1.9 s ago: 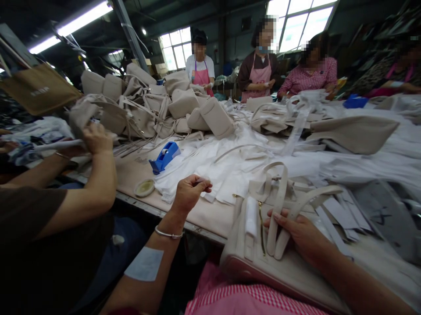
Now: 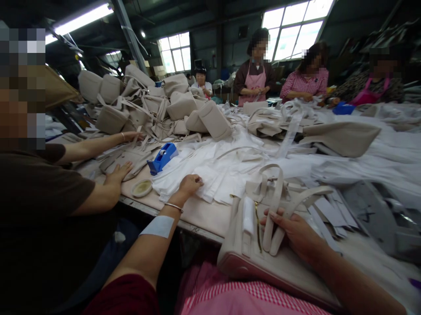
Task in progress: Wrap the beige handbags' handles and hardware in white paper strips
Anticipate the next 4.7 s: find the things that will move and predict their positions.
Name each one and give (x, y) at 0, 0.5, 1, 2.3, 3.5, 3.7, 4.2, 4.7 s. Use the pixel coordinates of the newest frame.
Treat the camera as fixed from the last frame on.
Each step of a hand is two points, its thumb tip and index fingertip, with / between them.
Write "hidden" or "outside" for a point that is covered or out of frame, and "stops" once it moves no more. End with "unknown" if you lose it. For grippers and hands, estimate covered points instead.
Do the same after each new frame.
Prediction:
white paper strip: hidden (207, 177) (231, 189) (243, 185) (205, 162) (196, 158) (174, 201) (198, 204)
left hand: (203, 183)/(202, 183) (207, 172)/(207, 174) (227, 192)/(234, 190) (245, 188)/(253, 186) (200, 163)/(197, 164) (186, 161)/(185, 161) (149, 212)/(146, 224) unknown
right hand: (269, 211)/(265, 213) (269, 212)/(265, 215) (259, 194)/(254, 190) (270, 200)/(260, 198) (256, 208)/(246, 209) (254, 210)/(243, 212) (262, 207)/(258, 208) (272, 202)/(267, 204)

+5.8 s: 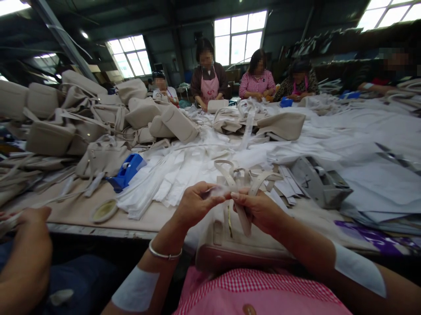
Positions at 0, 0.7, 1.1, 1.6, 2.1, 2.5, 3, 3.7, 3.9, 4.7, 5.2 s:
white paper strip: (217, 192) (214, 205) (216, 200) (217, 203) (215, 201) (215, 202) (215, 204) (216, 204) (216, 204) (220, 205) (214, 200)
left hand: (222, 197)/(219, 190) (225, 202)/(227, 204) (225, 198)/(222, 198) (225, 200)/(224, 205) (226, 200)/(220, 203) (224, 198)/(225, 196) (221, 199)/(221, 206) (224, 200)/(225, 202) (223, 199)/(225, 201) (228, 200)/(230, 204) (221, 191)/(222, 196)
right hand: (232, 195)/(226, 199) (247, 168)/(249, 177) (247, 170)/(249, 177) (246, 169)/(247, 176) (245, 170)/(245, 176) (246, 170)/(246, 178) (246, 172)/(246, 179) (244, 171)/(244, 180) (242, 171)/(243, 181) (240, 172)/(232, 181) (228, 178)/(225, 180)

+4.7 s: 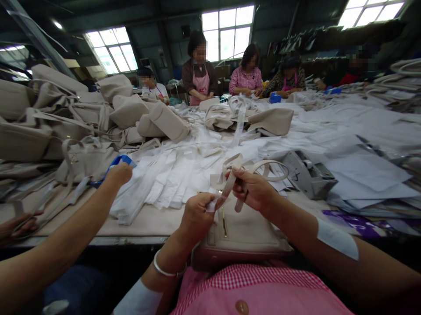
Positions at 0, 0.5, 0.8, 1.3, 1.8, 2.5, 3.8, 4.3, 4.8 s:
beige handbag with straps: (239, 231) (239, 232) (235, 237) (237, 238) (240, 237) (242, 231) (249, 233) (262, 186) (240, 224)
white paper strip: (213, 205) (207, 200) (186, 202) (188, 210) (211, 194) (208, 197) (224, 197) hidden hidden
left hand: (221, 199)/(224, 204) (214, 191)/(215, 196) (195, 190)/(196, 197) (183, 187)/(190, 187) (218, 194)/(222, 208) (216, 192)/(217, 196) (230, 197)/(227, 202) unknown
right hand: (232, 170)/(225, 180) (221, 177)/(218, 179) (199, 185)/(203, 195) (213, 181)/(219, 189) (219, 184)/(221, 189) (240, 171)/(234, 182) (233, 184)/(232, 195) (240, 161)/(246, 179) (223, 170)/(227, 186)

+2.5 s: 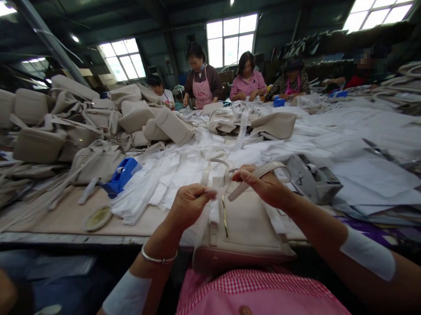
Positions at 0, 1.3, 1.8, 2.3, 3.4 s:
beige handbag with straps: (241, 231) (248, 234) (261, 187) (239, 224) (236, 235)
white paper strip: (209, 198) (225, 198) hidden hidden (213, 195)
left hand: (217, 193)/(218, 197) (230, 198)/(228, 204) unknown
right hand: (240, 173)/(235, 183) (233, 186)/(232, 196) (239, 164)/(245, 181) (224, 171)/(227, 188) (216, 201)/(219, 209)

